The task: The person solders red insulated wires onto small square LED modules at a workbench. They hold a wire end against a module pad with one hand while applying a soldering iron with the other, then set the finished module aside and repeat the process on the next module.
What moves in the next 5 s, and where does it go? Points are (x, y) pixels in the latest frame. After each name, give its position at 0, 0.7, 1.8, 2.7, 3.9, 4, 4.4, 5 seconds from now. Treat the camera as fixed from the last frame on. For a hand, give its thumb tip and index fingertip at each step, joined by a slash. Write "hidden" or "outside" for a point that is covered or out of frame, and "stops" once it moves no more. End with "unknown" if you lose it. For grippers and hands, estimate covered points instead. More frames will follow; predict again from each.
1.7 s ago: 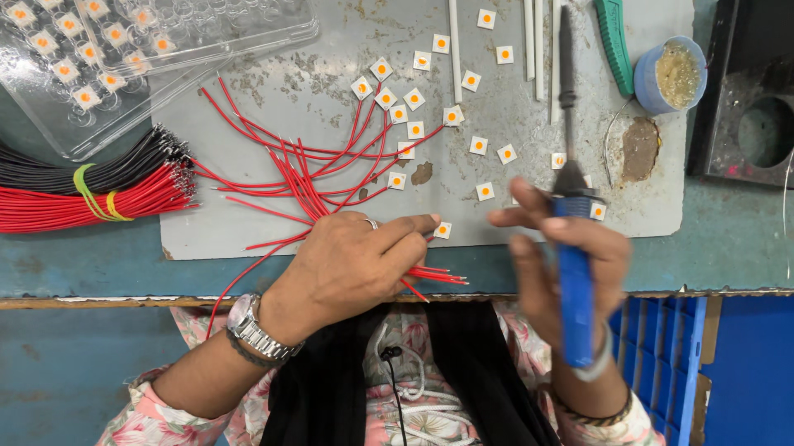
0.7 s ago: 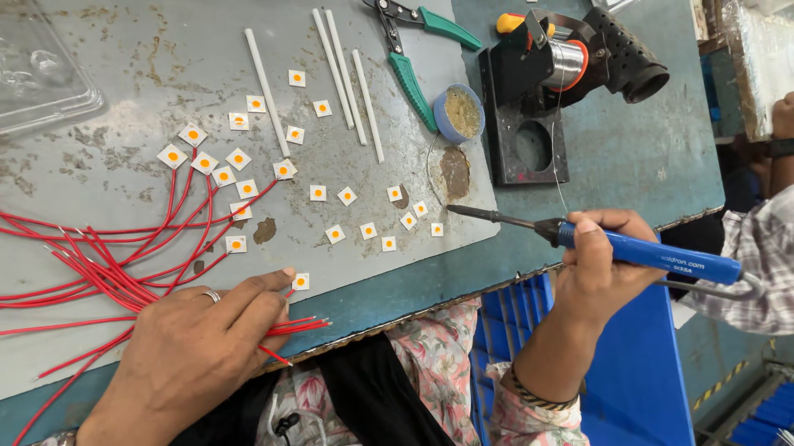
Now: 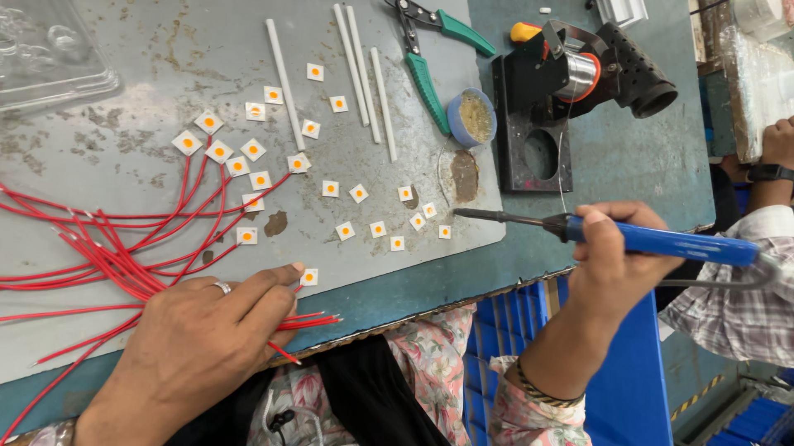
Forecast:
blue soldering iron: (595, 230) (489, 288) (479, 286) (488, 277) (365, 202) (385, 216) (364, 215) (370, 232)
loose bunch of red wires: (149, 287) (177, 284) (178, 281) (174, 277) (131, 270) (139, 282) (150, 286) (168, 286)
white square LED module: (309, 276) (316, 269) (316, 269) (316, 270) (231, 164) stops
white square LED module: (330, 188) (330, 188) (330, 188) (330, 188) (316, 235) (316, 252) (317, 252) (317, 271)
left hand: (285, 327)/(290, 280) (293, 298)/(289, 288) (292, 300)/(290, 288) (288, 301)/(292, 288) (260, 270)/(257, 240) (275, 283)/(278, 251) (284, 306)/(285, 281) (295, 319)/(287, 300)
right hand: (603, 213)/(598, 220) (490, 280)/(537, 261) (470, 284)/(512, 266) (498, 266)/(535, 252) (344, 244)/(354, 218) (353, 253)/(376, 231) (337, 259)/(354, 240) (337, 277)/(358, 258)

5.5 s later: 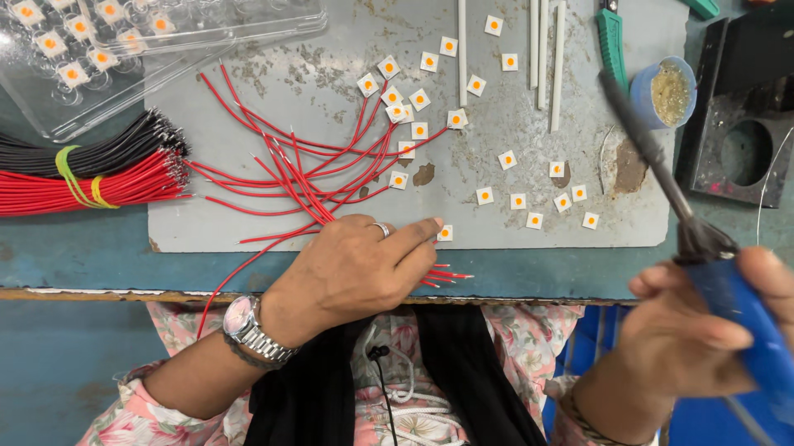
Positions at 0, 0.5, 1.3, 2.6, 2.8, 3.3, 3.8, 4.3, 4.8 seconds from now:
blue soldering iron: (710, 260) (627, 302) (607, 292) outside outside (646, 291) (624, 287) (633, 287) (653, 276)
left hand: (415, 262)/(410, 253) (417, 260)/(416, 247) (417, 258)/(411, 255) (406, 279)/(409, 252) (408, 279)/(411, 250) (420, 261)/(415, 255) stops
right hand: (716, 310)/(752, 272) (652, 297)/(676, 285) (581, 269)/(596, 272) (793, 227)/(780, 234) outside/(790, 225) (655, 276)/(648, 273) (609, 269)/(610, 265) (637, 268)/(636, 267) (677, 267)/(679, 271)

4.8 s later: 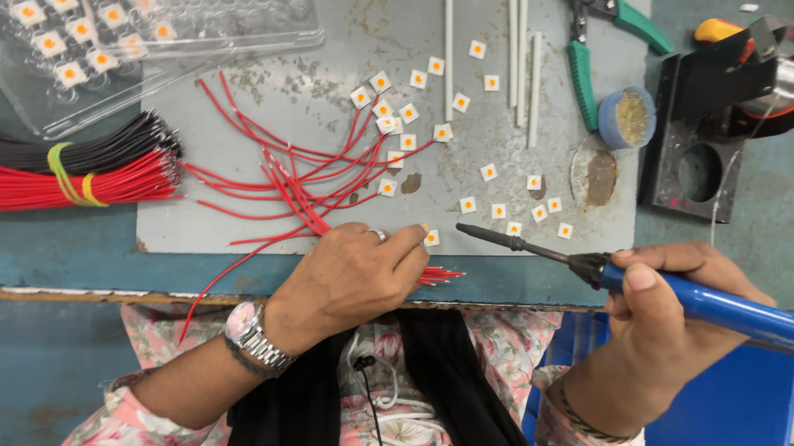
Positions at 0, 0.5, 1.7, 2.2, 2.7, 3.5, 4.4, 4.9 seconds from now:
blue soldering iron: (620, 276) (517, 189) (497, 214) (489, 218) (634, 246) (601, 309) (582, 308) (605, 307)
loose bunch of red wires: (320, 227) (307, 217) (314, 227) (317, 228) (325, 231) (331, 244) stops
white square LED module: (431, 238) (445, 205) (442, 191) stops
white square LED module: (468, 206) (470, 206) (449, 242) (438, 244) stops
left hand: (406, 267)/(400, 259) (409, 233)/(407, 210) (408, 279)/(414, 257) (410, 285)/(402, 268) (411, 276)/(402, 269) stops
right hand: (640, 266)/(642, 272) (490, 225)/(501, 203) (459, 248)/(486, 228) (444, 250)/(476, 228) (627, 300)/(662, 247) (610, 299)/(647, 288) (562, 296)/(583, 293) (604, 298)/(624, 290)

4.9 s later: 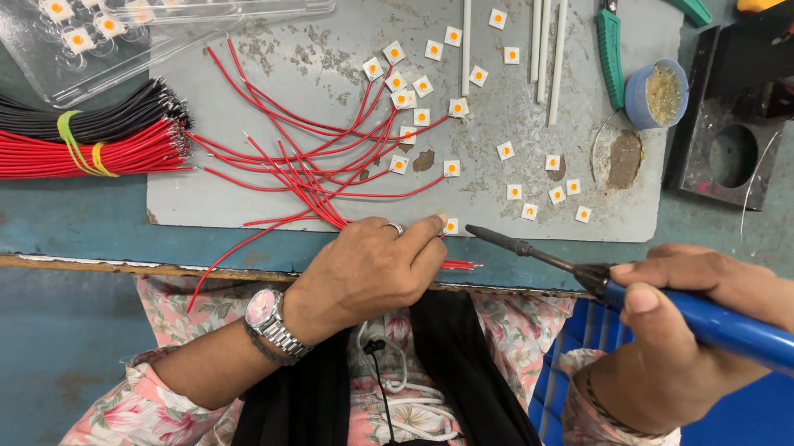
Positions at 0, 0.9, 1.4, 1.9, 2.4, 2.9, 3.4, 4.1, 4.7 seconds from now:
blue soldering iron: (624, 290) (606, 285) (629, 279) (587, 152) (525, 186) (525, 191) (517, 198) (541, 206) (624, 310)
loose bunch of red wires: (337, 221) (337, 221) (337, 220) (328, 217) (311, 216) (312, 213) (320, 215) (327, 214) (332, 217)
white square LED module: (450, 227) (449, 225) (450, 226) (446, 226) (433, 151) (430, 134) stops
white square LED module: (505, 150) (505, 150) (505, 150) (505, 150) (469, 212) (464, 216) (455, 222) (450, 229) (451, 228)
left hand: (423, 256)/(414, 253) (424, 256)/(416, 251) (423, 257)/(414, 254) (423, 263)/(424, 245) (419, 213)/(419, 189) (418, 240)/(422, 224) (422, 259)/(423, 244) (425, 268)/(414, 250) (428, 264)/(418, 251)
right hand: (623, 280)/(645, 272) (579, 264)/(600, 261) (639, 270)/(669, 268) (554, 176)/(569, 154) (475, 218)/(509, 194) (471, 226)/(511, 204) (463, 231)/(504, 214) (496, 236)/(524, 219) (650, 312)/(676, 298)

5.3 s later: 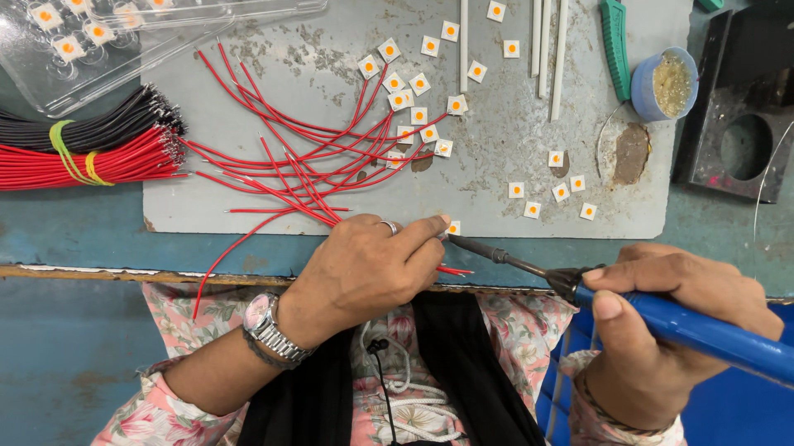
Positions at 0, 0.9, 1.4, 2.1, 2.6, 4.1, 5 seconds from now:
blue soldering iron: (612, 297) (619, 295) (607, 290) (626, 286) (626, 286) (531, 185) (498, 202)
loose bunch of red wires: (333, 219) (333, 219) (332, 219) (332, 219) (329, 219) (313, 218) (321, 216)
white square LED module: (453, 228) (451, 229) (451, 229) (451, 228) (450, 228) (427, 132) (427, 132)
white square LED module: (516, 190) (516, 190) (516, 190) (516, 190) (516, 190) (475, 213) (447, 228)
left hand: (427, 261)/(417, 256) (426, 262)/(416, 255) (427, 261)/(414, 256) (426, 263)/(415, 256) (424, 264)/(412, 256) (418, 238)/(423, 218) (426, 268)/(418, 244)
right hand: (593, 286)/(625, 276) (607, 296)/(625, 277) (583, 273)/(602, 262) (625, 286)/(645, 276) (630, 277)/(659, 272) (476, 222)/(516, 197) (459, 236)/(484, 221)

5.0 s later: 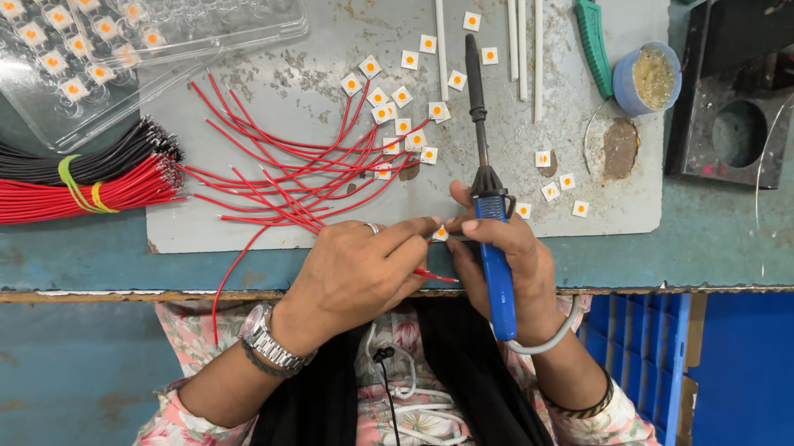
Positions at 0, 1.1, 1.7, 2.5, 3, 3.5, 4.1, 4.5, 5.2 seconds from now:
blue soldering iron: (489, 204) (765, 246) (774, 236) (782, 234) (702, 281) (622, 283) (610, 289) (623, 280) (611, 281)
left hand: (423, 273)/(414, 250) (410, 267)/(396, 253) (413, 266)/(405, 248) (419, 271)/(420, 236) (429, 271)/(427, 235) (427, 274)/(421, 248) (419, 259)/(416, 249) stops
right hand: (454, 240)/(475, 224) (771, 219)/(770, 228) (778, 209)/(777, 213) (784, 209)/(783, 216) (764, 279)/(754, 279) (600, 266)/(614, 263) (571, 274)/(630, 262) (593, 268)/(660, 262) (579, 266)/(621, 265)

